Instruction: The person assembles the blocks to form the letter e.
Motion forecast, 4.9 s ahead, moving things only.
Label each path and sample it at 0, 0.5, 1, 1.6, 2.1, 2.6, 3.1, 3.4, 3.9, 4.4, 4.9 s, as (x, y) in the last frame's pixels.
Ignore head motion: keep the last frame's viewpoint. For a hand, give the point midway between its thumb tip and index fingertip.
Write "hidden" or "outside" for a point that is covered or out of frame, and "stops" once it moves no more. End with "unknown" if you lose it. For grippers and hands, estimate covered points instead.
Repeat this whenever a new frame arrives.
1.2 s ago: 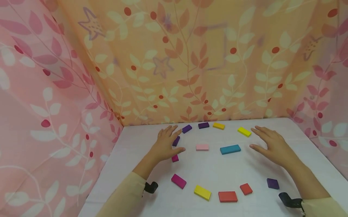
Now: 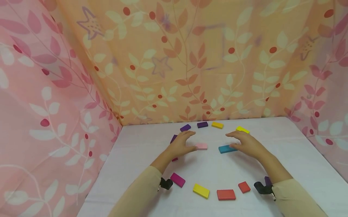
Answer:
pink block: (201, 146) (201, 146) (203, 146) (203, 146) (203, 146) (207, 148) (209, 148) (209, 149) (208, 148) stops
long blue block: (228, 149) (228, 149) (226, 148) (226, 149) (226, 149) (226, 149) (226, 149) (226, 149) (221, 147) (219, 145) (218, 146)
left hand: (196, 141) (199, 144) (203, 145) (204, 146) (205, 147) (208, 148) (210, 149) (209, 150) (209, 149) stops
right hand: (228, 141) (226, 146) (225, 149) (226, 149) (226, 150) (226, 149) (226, 149) (226, 149) (221, 147) (219, 144) (217, 145)

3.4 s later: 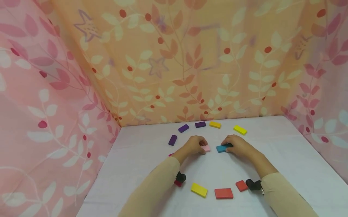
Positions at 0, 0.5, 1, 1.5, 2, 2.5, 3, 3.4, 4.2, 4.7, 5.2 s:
long blue block: (223, 148) (219, 146) (217, 144) (215, 145) (215, 145) (215, 145) (215, 146) (215, 146) (218, 146) stops
right hand: (223, 148) (219, 146) (217, 144) (215, 145) (215, 145) (215, 146) (215, 145) (215, 145) (223, 137) (235, 127) (241, 127)

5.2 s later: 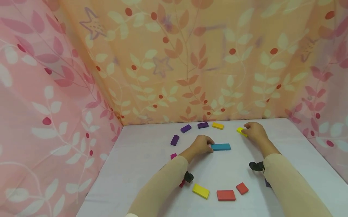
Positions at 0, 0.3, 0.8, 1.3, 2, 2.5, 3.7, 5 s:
bright yellow block: (241, 131) (241, 131) (241, 130) (237, 130) (230, 133) (227, 136) stops
right hand: (244, 129) (244, 130) (243, 132) (239, 131) (231, 135) (228, 137) stops

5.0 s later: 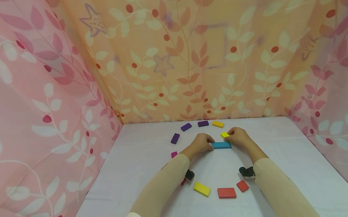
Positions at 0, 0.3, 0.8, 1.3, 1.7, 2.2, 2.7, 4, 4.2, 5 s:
orange-yellow block: (218, 124) (218, 124) (218, 124) (217, 124) (217, 124) (217, 124) (217, 122) (214, 130) stops
right hand: (227, 137) (228, 131) (222, 122) (221, 123) (219, 124) (219, 124) (220, 122) (216, 130) stops

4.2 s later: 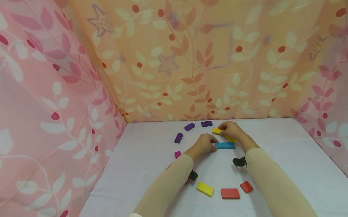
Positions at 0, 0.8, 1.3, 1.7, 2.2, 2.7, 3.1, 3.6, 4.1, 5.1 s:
left hand: (218, 147) (218, 147) (218, 147) (218, 147) (218, 147) (218, 147) (218, 146) (218, 147) (218, 147) (211, 131)
right hand: (220, 131) (220, 132) (220, 131) (220, 131) (220, 132) (223, 130) (227, 134) (230, 139) (230, 141) (230, 142)

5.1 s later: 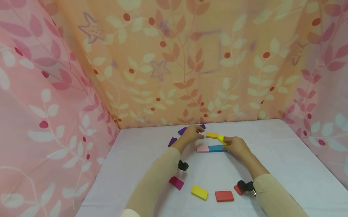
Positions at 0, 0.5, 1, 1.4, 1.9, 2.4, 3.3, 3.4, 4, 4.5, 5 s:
dark purple block: (202, 126) (202, 126) (201, 127) (201, 127) (200, 126) (198, 125) (197, 134) (198, 135) (201, 137) stops
left hand: (204, 134) (201, 128) (199, 127) (198, 128) (198, 127) (195, 126) (195, 136) (195, 137) (198, 138) stops

